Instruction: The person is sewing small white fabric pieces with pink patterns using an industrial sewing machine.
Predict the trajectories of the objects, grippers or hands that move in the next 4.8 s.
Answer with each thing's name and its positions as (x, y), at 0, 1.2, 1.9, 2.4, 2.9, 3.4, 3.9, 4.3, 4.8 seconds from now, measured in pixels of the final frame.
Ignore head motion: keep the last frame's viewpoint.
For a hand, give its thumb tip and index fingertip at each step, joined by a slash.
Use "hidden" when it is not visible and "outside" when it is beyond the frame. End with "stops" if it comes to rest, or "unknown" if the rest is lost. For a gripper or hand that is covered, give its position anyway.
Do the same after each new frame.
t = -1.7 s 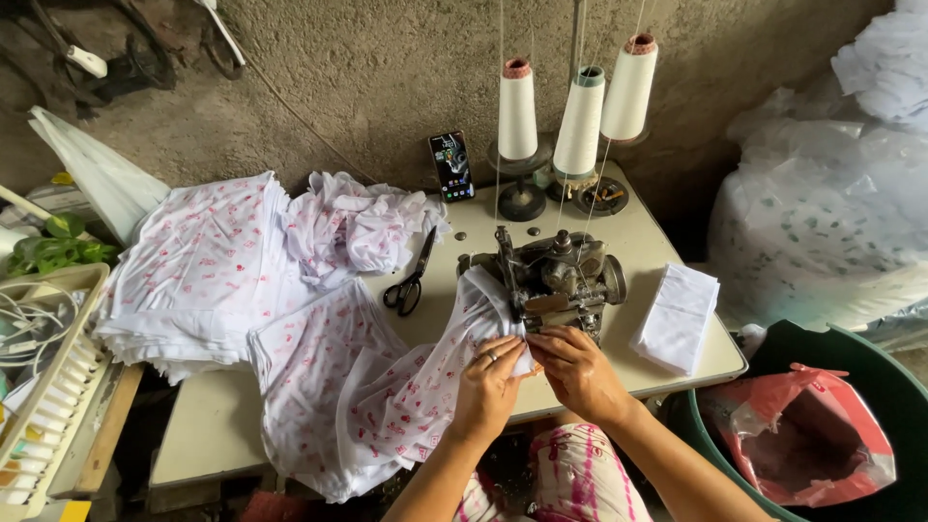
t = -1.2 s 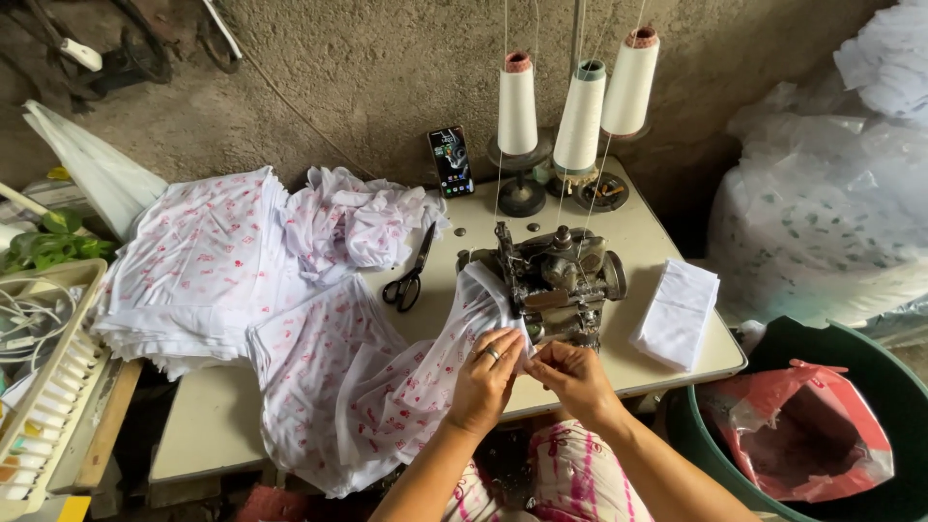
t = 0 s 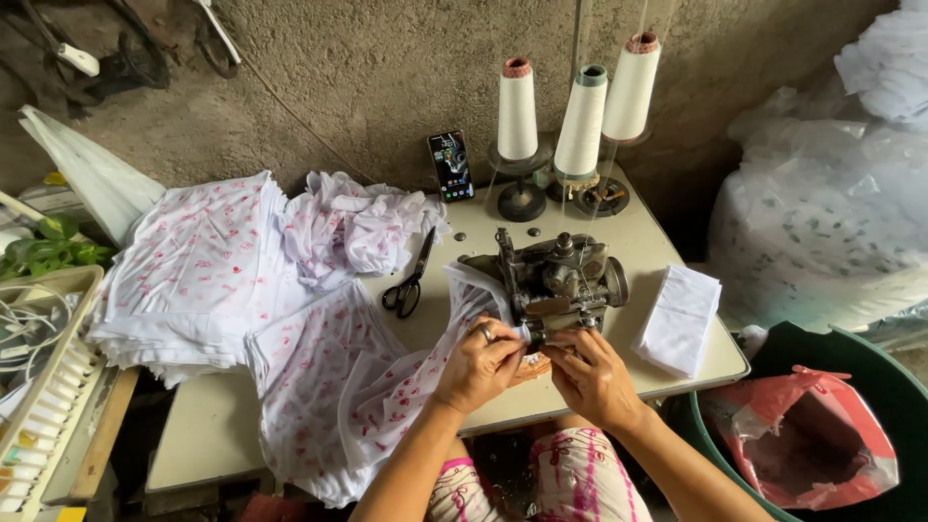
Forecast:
white fabric piece with pink print: (420, 374) (447, 413) (428, 429) (314, 195) (323, 234) stops
black thread snips: hidden (577, 385) (636, 362) (618, 362) stops
white fabric piece with pink print: (315, 374) (315, 374) (315, 374) (315, 374) (315, 374) (312, 415) (304, 418) stops
left hand: (525, 345)/(520, 352) (560, 371)/(558, 344) (421, 392)/(417, 391) (281, 176)/(239, 142) (424, 443)/(408, 426) (404, 440)/(406, 438) (410, 437)/(406, 433) (399, 436)/(403, 439) (395, 430)/(398, 431)
right hand: (550, 360)/(540, 354) (581, 403)/(580, 391) (642, 381)/(647, 373) (588, 401)/(595, 388) (486, 449)/(483, 443) (420, 444)/(421, 442) (414, 437)/(411, 441) (416, 437)/(424, 441) (417, 435)/(418, 438)

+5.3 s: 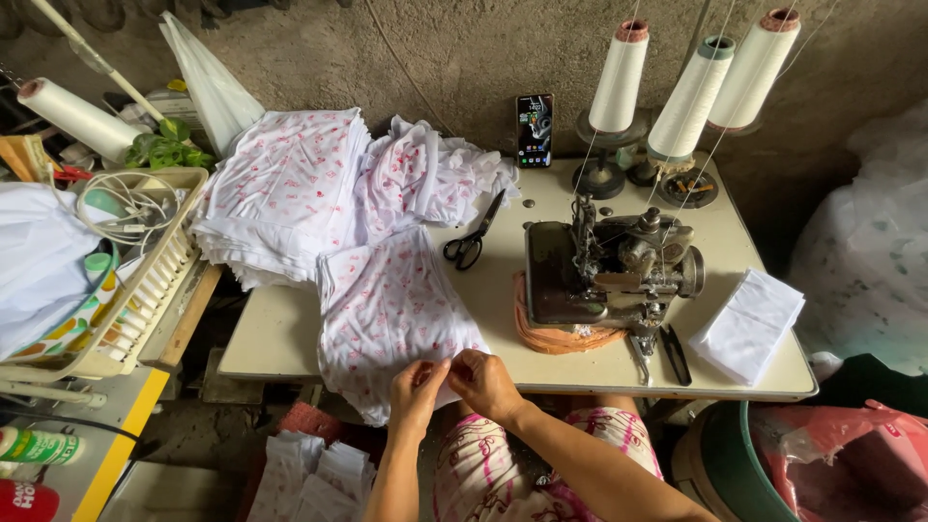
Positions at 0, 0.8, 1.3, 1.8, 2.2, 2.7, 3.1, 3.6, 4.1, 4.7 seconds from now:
white fabric piece with pink print: (397, 316) (400, 323) (438, 363) (533, 444) (585, 478) (476, 364) (503, 372) (473, 354) (476, 346) (488, 354)
left hand: (446, 363)/(447, 375) (437, 342)/(428, 335) (373, 414)/(391, 391) (462, 421)/(462, 369) (553, 469)/(544, 465) (381, 281)/(387, 273) (571, 298)/(558, 287) (594, 343)/(583, 302) (609, 344)/(598, 306) (707, 344)/(709, 328)
right hand: (452, 377)/(456, 380) (453, 339)/(444, 332) (529, 388)/(522, 382) (542, 387)/(540, 387) (550, 453)/(547, 446) (593, 401)/(587, 348) (556, 377)/(547, 375) (561, 397)/(560, 409) (698, 359)/(692, 354) (714, 347)/(717, 342)

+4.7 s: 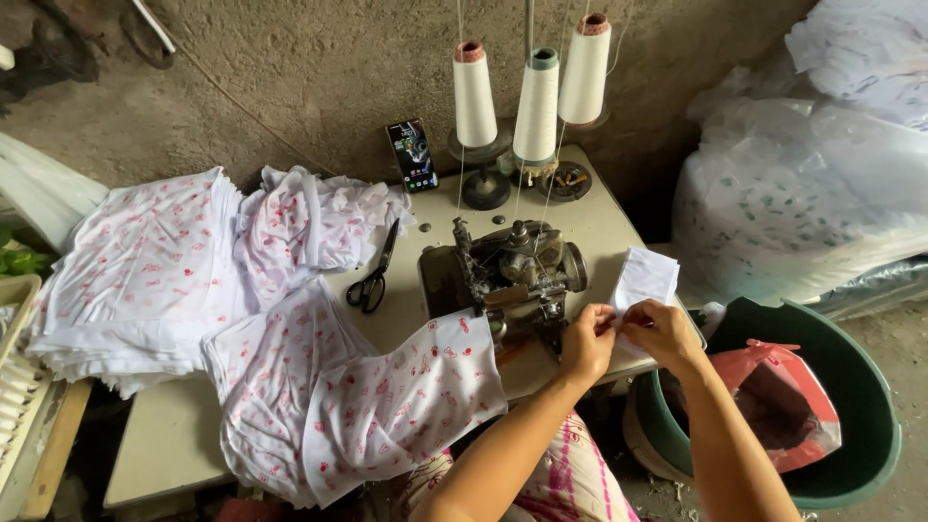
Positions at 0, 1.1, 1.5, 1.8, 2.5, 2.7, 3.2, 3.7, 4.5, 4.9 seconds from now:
white fabric piece with pink print: (409, 399) (409, 399) (409, 399) (409, 399) (409, 399) (409, 399) (409, 399) (409, 399) (394, 405) (390, 406)
plain white fabric strip: (642, 293) (645, 294) (659, 296) (779, 321) (476, 447) (471, 445) (488, 406) (491, 402) (506, 390) (504, 401)
left hand: (615, 326)/(614, 311) (631, 328)/(627, 319) (619, 321)/(612, 312) (656, 348)/(631, 316) (454, 422)/(456, 421) (438, 411)/(448, 410) (436, 352)/(441, 351) (457, 343)/(453, 338) (482, 311)/(473, 302) (475, 321)/(467, 313)
right hand: (621, 328)/(624, 322) (661, 295)/(669, 288) (700, 294)/(701, 286) (734, 311)/(731, 297) (502, 453)/(506, 457) (498, 433)/(507, 440) (538, 451)/(518, 450) (524, 463)/(520, 474) (527, 455)/(535, 464) (530, 469)/(553, 485)

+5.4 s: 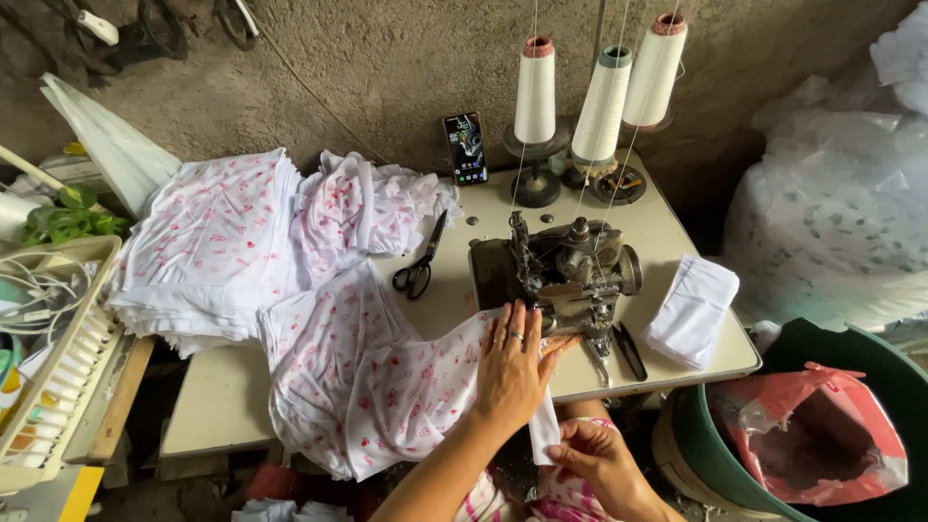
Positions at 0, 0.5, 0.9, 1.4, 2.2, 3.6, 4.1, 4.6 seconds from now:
white fabric piece with pink print: (432, 389) (430, 383) (433, 375) (436, 364) (439, 369) (422, 371) (440, 392) (446, 385)
plain white fabric strip: (542, 413) (533, 367) (525, 354) (520, 346) (515, 307) (485, 279) (498, 352) (511, 423)
left hand: (557, 349)/(537, 308) (538, 359)/(537, 333) (530, 350)/(535, 328) (529, 350)/(533, 327) (530, 359)/(539, 337) (516, 312)/(516, 290) (541, 345)/(541, 318) (406, 365)/(387, 352)
right hand: (549, 450)/(551, 448) (557, 381)/(542, 371) (550, 359)/(534, 343) (548, 355)/(533, 338) (549, 354)/(536, 340) (548, 390)/(550, 368) (533, 408)/(523, 366) (515, 431)/(506, 430)

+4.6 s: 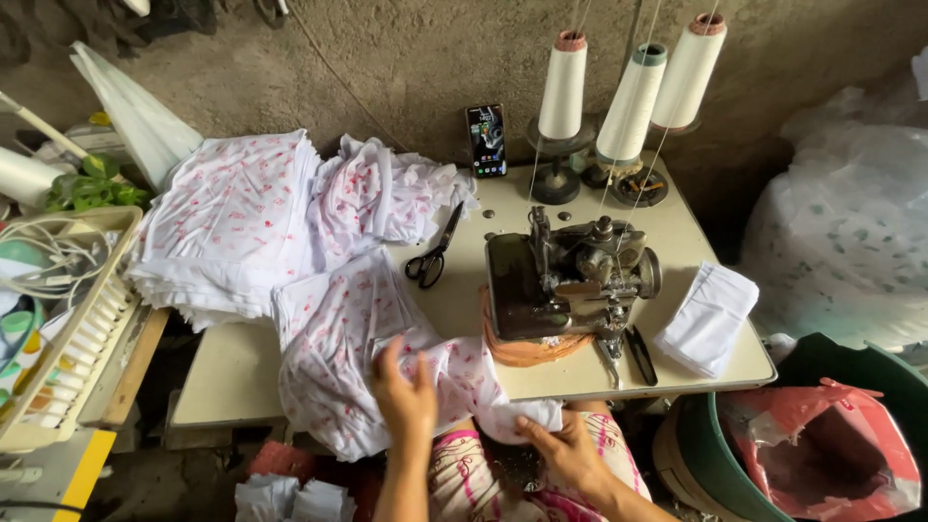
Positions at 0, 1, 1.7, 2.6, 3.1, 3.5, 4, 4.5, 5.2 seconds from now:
white fabric piece with pink print: (457, 377) (485, 500) (507, 465) (434, 386) (440, 378) (449, 377) stops
plain white fabric strip: (708, 318) (708, 318) (708, 318) (708, 318) (708, 318) (710, 313) (788, 301) (631, 444) (588, 351)
left hand: (418, 354)/(400, 340) (496, 472)/(475, 474) (414, 417)/(401, 404) (541, 332)/(532, 323) (570, 344)/(554, 306) (596, 375)/(591, 347) (610, 390)/(613, 372) (613, 462)/(624, 446) (515, 389)/(515, 386)
right hand: (522, 428)/(514, 426) (531, 428)/(530, 422) (532, 444)/(527, 437) (524, 412)/(517, 420) (552, 407)/(544, 415) (669, 348)/(673, 344) (818, 316)/(817, 321) (610, 390)/(619, 396) (663, 322)/(644, 314)

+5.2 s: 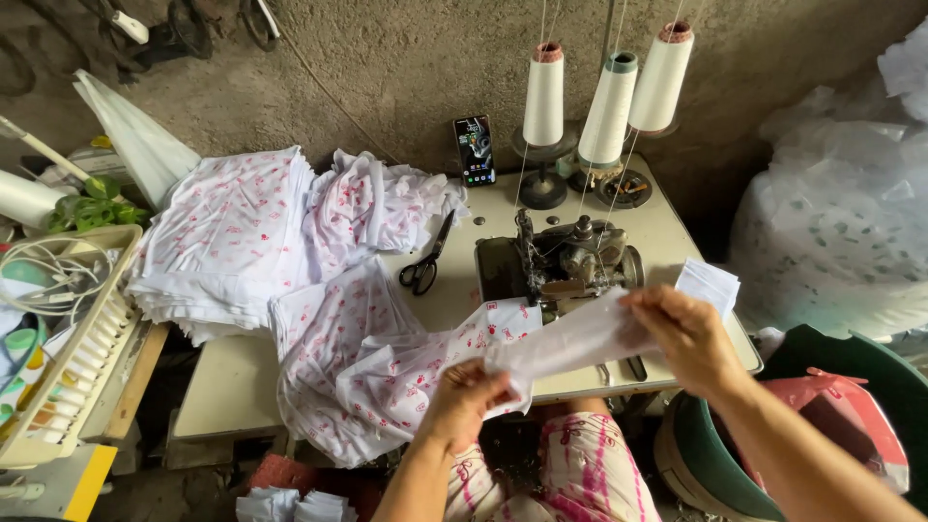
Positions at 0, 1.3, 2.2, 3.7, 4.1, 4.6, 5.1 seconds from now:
white fabric piece with pink print: (423, 374) (423, 374) (419, 376) (423, 376) (427, 373) (433, 366) (438, 358)
plain white fabric strip: (571, 339) (554, 396) (538, 369) (535, 364) (527, 351) (528, 332) (522, 298)
left hand: (505, 381)/(505, 379) (524, 341)/(506, 340) (529, 301)/(520, 289) (539, 354)/(541, 333) (533, 348)/(536, 327) (537, 352)/(538, 329) (540, 339)/(541, 324)
right hand: (644, 311)/(625, 305) (573, 459)/(541, 434) (547, 440)/(537, 442) (543, 411)/(540, 408) (550, 348)/(538, 328) (553, 346)/(538, 327) (560, 340)/(542, 322)

